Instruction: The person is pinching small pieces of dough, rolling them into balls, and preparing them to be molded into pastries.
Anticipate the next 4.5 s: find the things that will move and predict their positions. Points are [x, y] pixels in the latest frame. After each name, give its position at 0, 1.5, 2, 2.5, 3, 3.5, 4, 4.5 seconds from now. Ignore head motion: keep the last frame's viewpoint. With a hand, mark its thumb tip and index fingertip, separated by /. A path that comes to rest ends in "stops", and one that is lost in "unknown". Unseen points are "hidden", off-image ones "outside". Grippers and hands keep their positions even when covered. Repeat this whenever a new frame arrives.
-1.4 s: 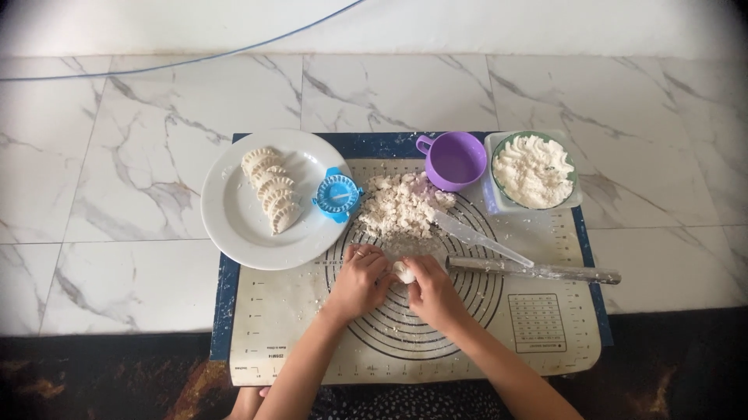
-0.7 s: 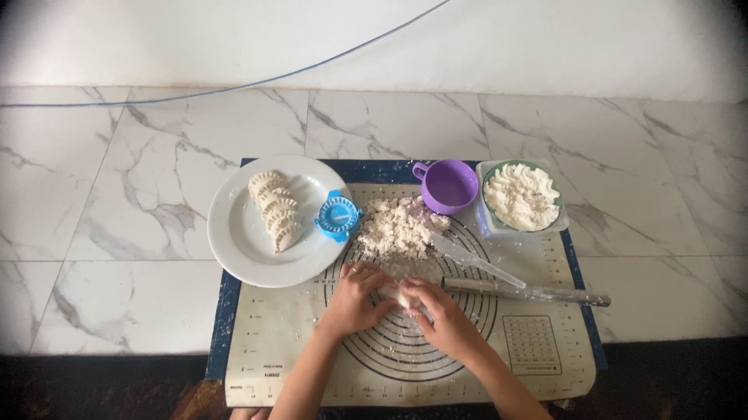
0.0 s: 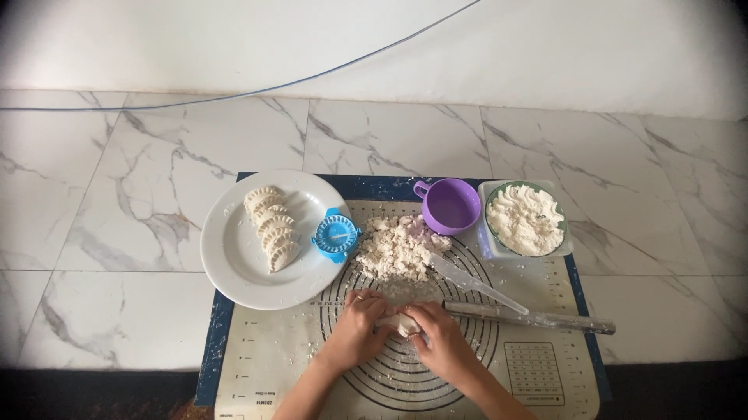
white dough piece: [403, 324] [402, 322] [402, 312] [404, 307] [403, 323] [403, 317] stops
left hand: [387, 330]/[391, 316] [396, 333]/[397, 304] [400, 313]/[397, 310] [400, 309]/[394, 305] [407, 335]/[400, 310] [403, 327]/[399, 309] [398, 322]/[397, 311] [395, 318]/[396, 308]
right hand: [417, 335]/[401, 309] [414, 335]/[404, 307] [420, 323]/[402, 301] [419, 317]/[406, 300] [424, 337]/[412, 316] [420, 328]/[410, 308] stops

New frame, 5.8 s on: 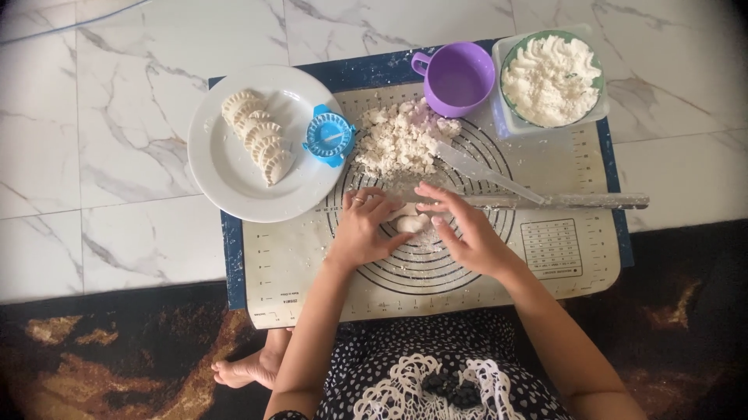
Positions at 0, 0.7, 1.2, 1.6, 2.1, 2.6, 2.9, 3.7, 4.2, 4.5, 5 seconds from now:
white dough piece: [411, 222] [411, 214] [413, 211] [406, 210] [401, 207] [398, 201] [403, 203] [407, 217] [409, 215] [407, 210] [398, 221]
left hand: [419, 236]/[402, 205] [411, 229]/[408, 206] [407, 223]/[410, 200] [405, 223]/[396, 193] [400, 214]/[394, 200] [398, 205]/[392, 200] [398, 210]/[394, 202] [412, 227]/[402, 203] [404, 221]/[399, 210] [402, 217]/[398, 206] [402, 233]/[394, 209]
right hand: [436, 221]/[420, 185] [432, 215]/[433, 161] [433, 217]/[431, 168] [424, 222]/[406, 191] [423, 212]/[402, 193] [420, 204]/[400, 190] [425, 206]/[407, 189] [424, 223]/[412, 204] [429, 218]/[409, 203] [426, 216]/[413, 199] [413, 233]/[408, 214]

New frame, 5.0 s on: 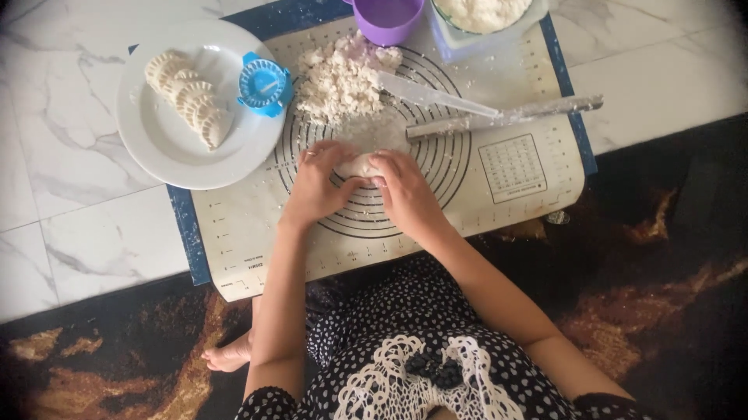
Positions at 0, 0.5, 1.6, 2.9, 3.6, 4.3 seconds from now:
white dough piece: [361, 167] [340, 149] [342, 142] [351, 112] [376, 81] [423, 92]
left hand: [368, 180]/[356, 156] [347, 161]/[341, 136] [330, 146]/[335, 140] [359, 119]/[352, 104] [343, 97]/[333, 89] [337, 99]/[326, 85]
right hand: [379, 177]/[369, 156] [365, 164]/[348, 136] [364, 160]/[350, 135] [373, 109]/[363, 99] [369, 95]/[373, 65] [426, 37]/[439, 97]

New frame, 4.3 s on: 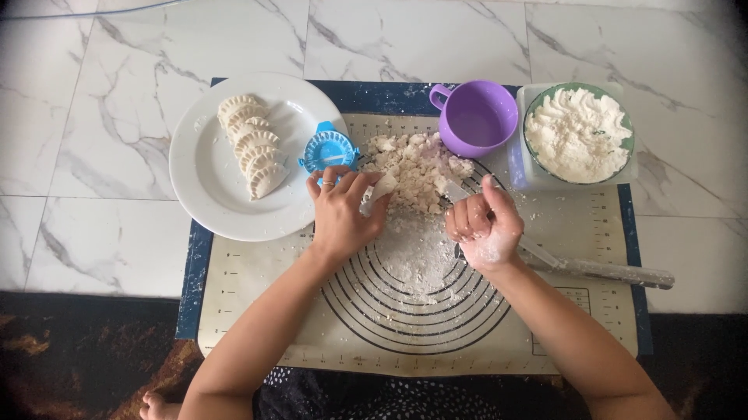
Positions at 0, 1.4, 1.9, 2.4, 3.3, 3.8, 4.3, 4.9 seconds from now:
white dough piece: [477, 222] [463, 206] [484, 213] [480, 215] [406, 201] [409, 216] [402, 211] [401, 208]
left hand: [384, 192]/[379, 177] [367, 168]/[363, 156] [364, 166]/[362, 163] [369, 171]/[364, 163] [411, 219]/[403, 179] [424, 240]/[413, 197] [416, 232]/[399, 197] [415, 228]/[401, 186]
right hand: [496, 175]/[492, 232] [482, 163]/[449, 196] [530, 159]/[496, 217] [510, 153]/[480, 205] [448, 229]/[466, 196] [434, 242]/[444, 206] [438, 228]/[448, 200] [429, 228]/[419, 208]

